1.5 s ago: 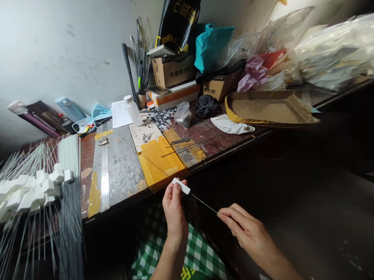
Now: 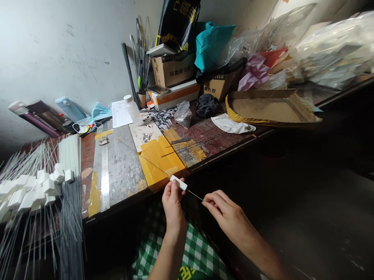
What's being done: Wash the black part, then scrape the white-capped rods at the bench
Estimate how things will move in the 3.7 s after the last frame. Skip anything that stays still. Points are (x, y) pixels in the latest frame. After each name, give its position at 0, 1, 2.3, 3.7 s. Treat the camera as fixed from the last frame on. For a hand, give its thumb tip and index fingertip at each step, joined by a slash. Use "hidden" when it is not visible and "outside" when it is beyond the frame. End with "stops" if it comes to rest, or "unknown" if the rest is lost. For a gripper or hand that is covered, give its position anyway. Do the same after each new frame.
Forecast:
thin rod with white foam block: (179, 183) (182, 185) (101, 234) (100, 229)
left hand: (176, 179)/(179, 181) (178, 182)/(182, 180) (99, 227)/(108, 212) (102, 216)/(107, 222)
right hand: (206, 200)/(204, 204) (222, 215)/(218, 216) (199, 157)/(195, 158) (162, 152)/(161, 155)

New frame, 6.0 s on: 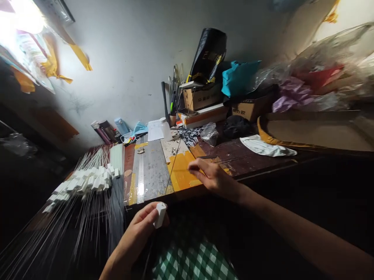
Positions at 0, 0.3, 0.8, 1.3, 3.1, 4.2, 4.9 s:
thin rod with white foam block: (160, 215) (162, 225) (167, 220) (169, 215) (193, 230) (141, 212) (141, 211)
left hand: (159, 207)/(166, 208) (161, 218)/(168, 217) (168, 224)/(165, 220) (169, 220)/(167, 214) (169, 262)/(170, 248) (144, 206)/(143, 216) (144, 206)/(144, 213)
right hand: (191, 169)/(188, 169) (184, 214)/(177, 216) (183, 230)/(185, 235) (197, 215)/(195, 219) (221, 207)/(210, 210) (146, 188)/(142, 187) (140, 190)/(138, 185)

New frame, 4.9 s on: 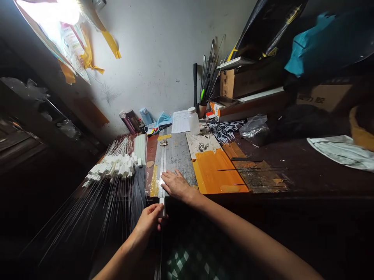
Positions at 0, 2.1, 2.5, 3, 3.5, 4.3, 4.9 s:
thin rod with white foam block: (162, 207) (242, 252) hidden hidden hidden (198, 231) (202, 231)
right hand: (162, 185)/(161, 179) outside (227, 159)/(225, 159) (205, 143)/(208, 140) (201, 154)/(199, 154) (208, 218)/(206, 221) (210, 218)/(209, 221)

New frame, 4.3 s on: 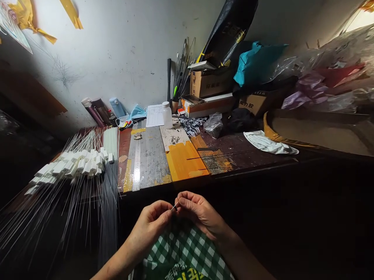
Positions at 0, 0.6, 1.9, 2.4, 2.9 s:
thin rod with white foam block: (172, 212) (175, 211) (181, 208) outside (158, 256)
left hand: (176, 208)/(176, 214) (180, 207)/(178, 214) (183, 209)/(183, 213) (170, 214)/(174, 211) (153, 247)/(158, 239)
right hand: (180, 198)/(178, 202) (181, 198)/(180, 202) (185, 201)/(184, 205) (196, 192)/(195, 197) unknown

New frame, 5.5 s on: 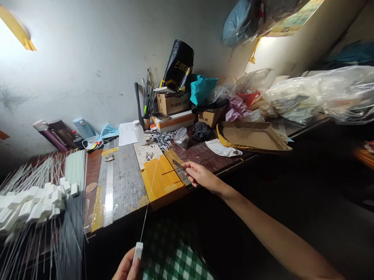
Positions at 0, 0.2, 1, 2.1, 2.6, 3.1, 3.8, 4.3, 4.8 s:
thin rod with white foam block: hidden hidden (147, 259) (148, 255) (148, 255) (147, 253) (145, 250) (149, 248) (150, 250)
flat dark scraper blade: (179, 165) (180, 175) (159, 210) (153, 226) (149, 236) (150, 236) (152, 231) stops
right hand: (184, 169)/(181, 169) (183, 183)/(182, 181) (170, 213)/(168, 213) (164, 228)/(162, 230) (162, 238)/(159, 240) (162, 237)/(159, 238) (166, 235)/(163, 234) (166, 233)/(163, 232) (166, 234)/(164, 235)

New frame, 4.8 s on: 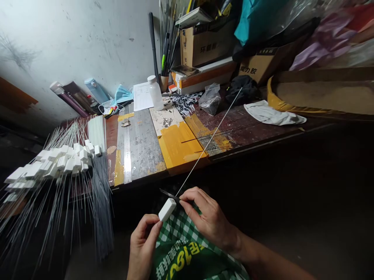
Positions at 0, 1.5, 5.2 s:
thin rod with white foam block: (167, 210) (165, 209) (156, 219)
flat dark scraper blade: (170, 195) (170, 196) (195, 129)
left hand: (161, 222)/(161, 224) (163, 219)/(161, 220) (149, 213)/(164, 212)
right hand: (184, 202)/(182, 203) (183, 201)/(180, 202) (196, 180)/(189, 181)

